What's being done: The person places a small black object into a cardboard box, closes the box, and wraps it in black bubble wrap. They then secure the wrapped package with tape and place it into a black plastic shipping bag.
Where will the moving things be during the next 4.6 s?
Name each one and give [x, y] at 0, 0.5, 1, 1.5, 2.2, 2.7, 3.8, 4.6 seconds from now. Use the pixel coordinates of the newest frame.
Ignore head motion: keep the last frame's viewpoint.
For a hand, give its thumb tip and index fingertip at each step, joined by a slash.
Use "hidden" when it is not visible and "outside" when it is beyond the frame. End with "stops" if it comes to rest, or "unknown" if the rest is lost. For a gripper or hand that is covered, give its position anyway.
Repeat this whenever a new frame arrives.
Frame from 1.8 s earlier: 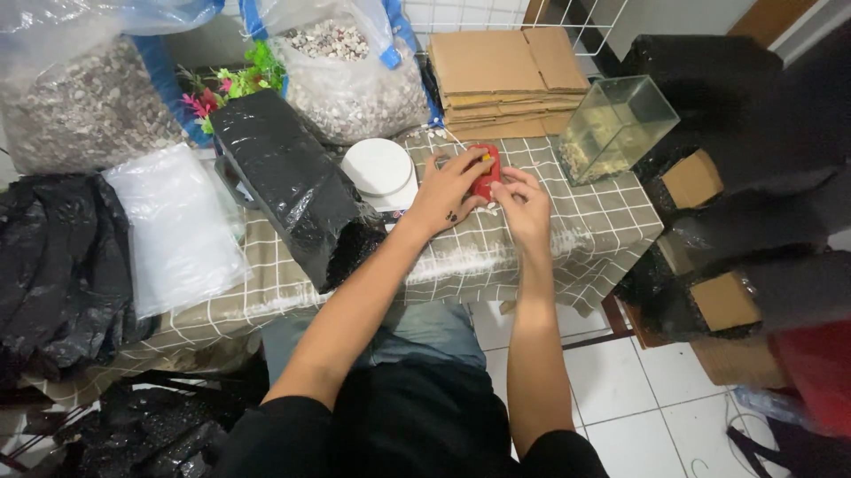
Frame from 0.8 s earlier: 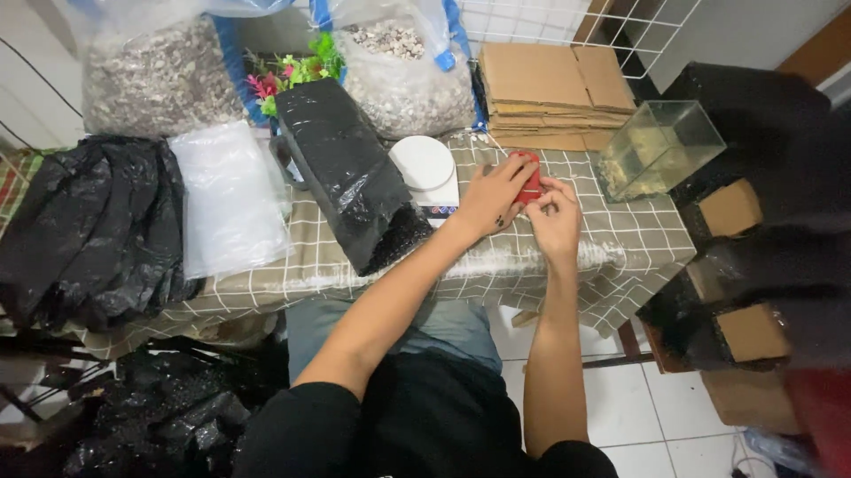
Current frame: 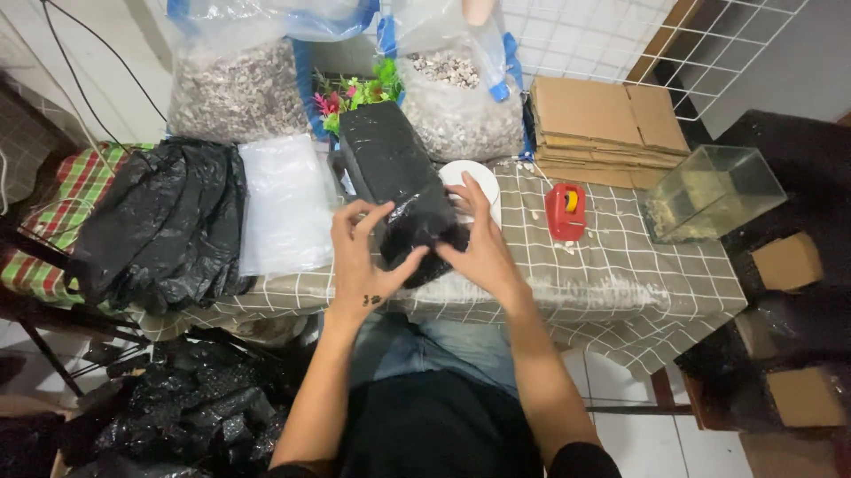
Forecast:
box wrapped in black bubble wrap: [396, 186] [393, 191] [402, 205] [392, 203] [402, 215] [418, 222] [409, 199] [411, 197]
left hand: [419, 249]/[390, 208] [370, 229]/[375, 219] [350, 246]/[383, 245] [341, 226]/[367, 206] [312, 261]/[322, 213] [361, 242]/[377, 236] [395, 231]/[403, 217] [404, 238]/[413, 230]
right hand: [437, 250]/[474, 173] [445, 210]/[484, 154] [452, 255]/[482, 195] [444, 227]/[474, 174] [462, 231]/[489, 173] [450, 231]/[484, 174] [423, 222]/[487, 146] [421, 203]/[484, 122]

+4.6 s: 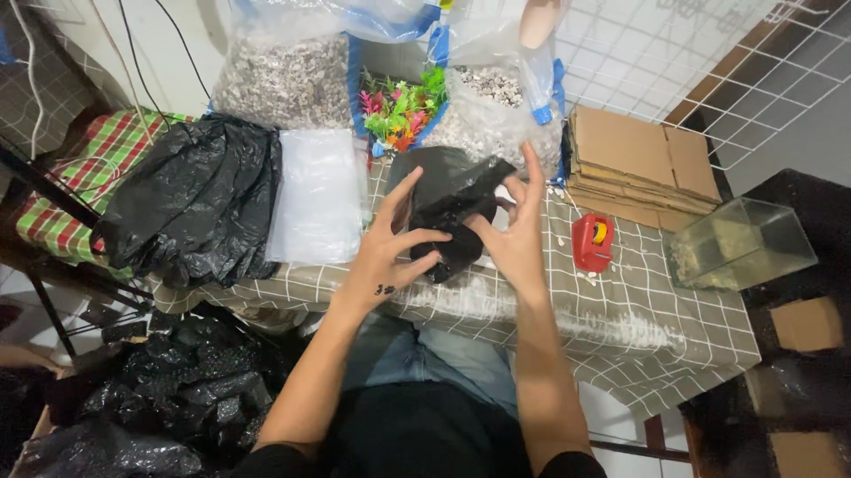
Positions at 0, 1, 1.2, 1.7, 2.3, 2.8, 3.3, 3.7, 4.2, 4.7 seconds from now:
box wrapped in black bubble wrap: [448, 206] [447, 188] [448, 186] [438, 180] [436, 191] [439, 162] [445, 167] stops
left hand: [441, 246]/[453, 240] [446, 229]/[423, 188] [465, 213]/[452, 134] [444, 225]/[449, 242] [445, 235]/[459, 218] [443, 199]/[459, 180] [446, 200]/[458, 187] [448, 200]/[462, 184] [448, 200]/[462, 185] [450, 201]/[457, 195]
right hand: [461, 213]/[536, 143] [433, 234]/[517, 176] [432, 235]/[518, 175] [436, 217]/[531, 166] [454, 200]/[526, 148] [477, 195]/[476, 190] [468, 194]/[465, 190] [469, 198]/[466, 196] [467, 199]/[465, 202] [471, 197]/[479, 210]

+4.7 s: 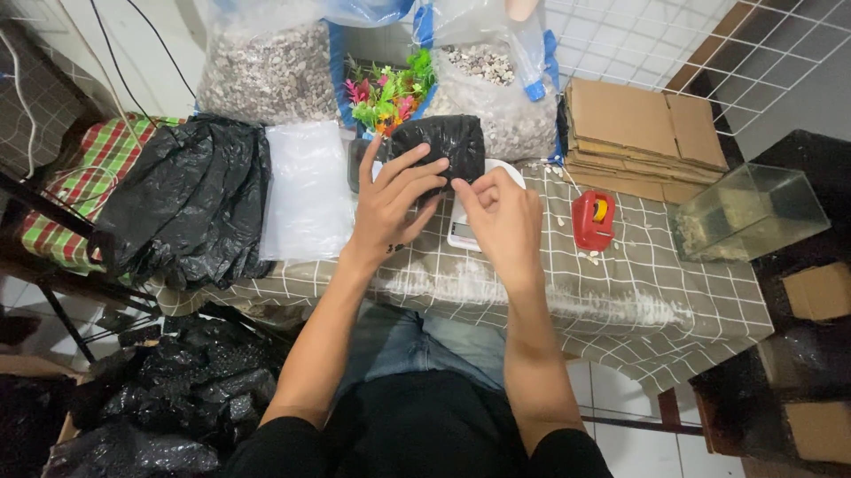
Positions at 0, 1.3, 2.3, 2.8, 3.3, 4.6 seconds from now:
box wrapped in black bubble wrap: [436, 153] [448, 162] [592, 110] outside outside outside
left hand: [440, 188]/[446, 181] [429, 219]/[431, 157] [519, 204]/[508, 145] [730, 321]/[724, 257] outside [492, 186]/[501, 178]
right hand: [461, 181]/[471, 194] [470, 242]/[522, 159] [680, 266]/[686, 242] outside outside [613, 263]/[598, 244]

